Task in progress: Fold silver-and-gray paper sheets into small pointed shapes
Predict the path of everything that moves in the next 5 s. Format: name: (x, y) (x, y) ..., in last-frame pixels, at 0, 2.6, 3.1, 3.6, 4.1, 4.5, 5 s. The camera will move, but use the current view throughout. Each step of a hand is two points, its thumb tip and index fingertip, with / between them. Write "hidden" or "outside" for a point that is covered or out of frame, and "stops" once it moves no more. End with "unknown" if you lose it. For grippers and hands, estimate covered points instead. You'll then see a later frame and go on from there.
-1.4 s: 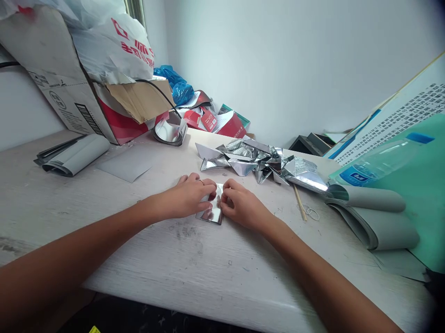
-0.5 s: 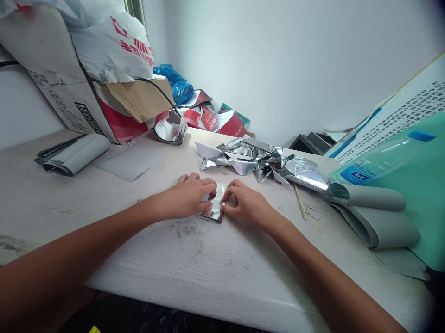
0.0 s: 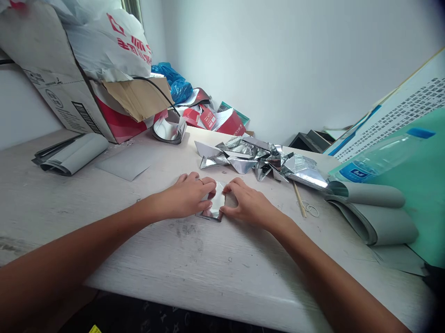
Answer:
small folded silver-and-gray paper: (216, 202) (213, 199) (217, 200) (217, 200) (218, 197) (218, 195) (223, 214)
left hand: (210, 202)/(211, 200) (211, 207)/(212, 195) (210, 209)/(212, 193) (211, 210)/(211, 195) (214, 211)/(215, 197) (209, 205)/(209, 201) (208, 210)/(212, 220)

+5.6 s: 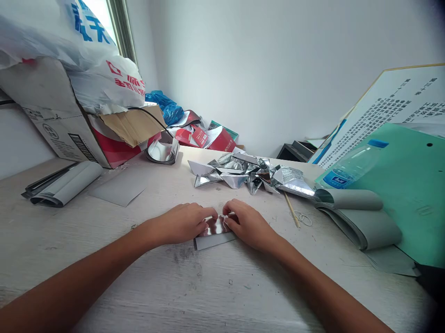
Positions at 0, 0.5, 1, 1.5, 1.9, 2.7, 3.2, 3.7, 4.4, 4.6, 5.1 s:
right hand: (230, 220)/(226, 218) (230, 220)/(225, 213) (232, 222)/(231, 222) (237, 225)/(237, 225) (233, 224)/(234, 227) (236, 226)/(235, 232) (234, 226)/(233, 231) (231, 227)/(232, 231) (226, 227)/(234, 226) stops

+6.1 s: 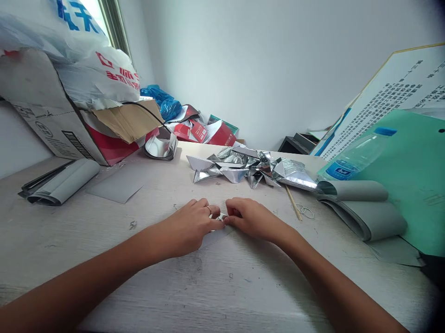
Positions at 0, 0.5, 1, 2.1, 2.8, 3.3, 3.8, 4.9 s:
small folded silver-and-gray paper: (218, 225) (219, 228) (222, 226) (227, 236) (218, 219) (215, 215) stops
left hand: (202, 224)/(223, 231) (190, 229)/(221, 231) (193, 233)/(223, 227) (195, 222)/(212, 234) (210, 218)/(209, 223) (205, 211)/(206, 216) (209, 211)/(207, 216) (210, 217)/(206, 216)
right hand: (227, 218)/(235, 220) (222, 211)/(230, 214) (230, 217)/(234, 212) (238, 204)/(240, 208) (233, 228)/(227, 227) (233, 221)/(223, 225) (233, 225)/(216, 228) (221, 215)/(221, 216)

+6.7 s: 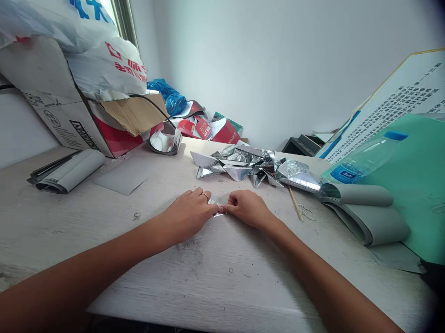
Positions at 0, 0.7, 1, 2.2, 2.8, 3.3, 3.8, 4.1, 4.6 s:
right hand: (218, 207)/(233, 211) (229, 206)/(234, 208) (230, 206)/(235, 207) (222, 211)/(227, 216) (234, 214)/(231, 222) (233, 214)/(231, 220) (227, 213)/(230, 218) (223, 212)/(227, 219) (224, 222)/(219, 224)

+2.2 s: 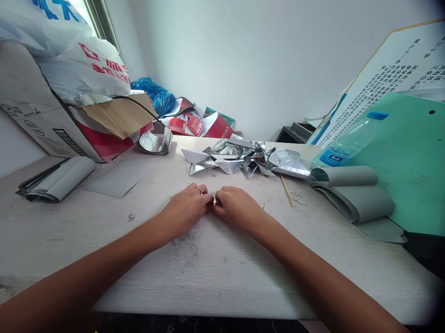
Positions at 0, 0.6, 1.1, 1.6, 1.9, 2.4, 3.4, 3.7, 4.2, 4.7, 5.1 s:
small folded silver-and-gray paper: (214, 201) (214, 204) (214, 205) (211, 205) (210, 205) (207, 205) (207, 207) (208, 206) (207, 208) (206, 209) (207, 204)
left hand: (207, 204)/(210, 209) (209, 204)/(211, 207) (208, 207)/(211, 209) (208, 210)/(209, 208) (204, 209)/(205, 210) (201, 207)/(204, 212) (205, 212)/(205, 213) stops
right hand: (216, 205)/(221, 210) (227, 207)/(225, 214) (226, 206)/(225, 213) (220, 206)/(223, 211) (216, 206)/(220, 212) (218, 215)/(213, 218) (218, 220)/(211, 223) (215, 218)/(212, 219) (213, 216)/(212, 218) (213, 215)/(213, 217) (214, 216)/(218, 216)

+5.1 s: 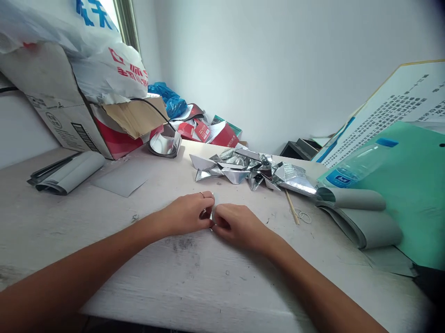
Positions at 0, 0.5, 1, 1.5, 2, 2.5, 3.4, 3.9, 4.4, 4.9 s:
small folded silver-and-gray paper: (212, 213) (214, 216) (214, 213) (216, 212) (220, 225) (221, 231) stops
left hand: (209, 221)/(207, 219) (210, 222)/(209, 219) (210, 222)/(207, 218) (212, 226)/(208, 222) (217, 236)/(213, 231) (219, 242)/(216, 235) (219, 242)/(215, 234) (220, 242)/(215, 236) stops
right hand: (218, 226)/(222, 226) (218, 232)/(213, 219) (222, 222)/(217, 215) (221, 201)/(220, 197) (220, 206)/(222, 202) (224, 211)/(227, 209) (230, 208)/(224, 204) (228, 207)/(225, 202) (227, 207)/(224, 204) (227, 207)/(224, 210)

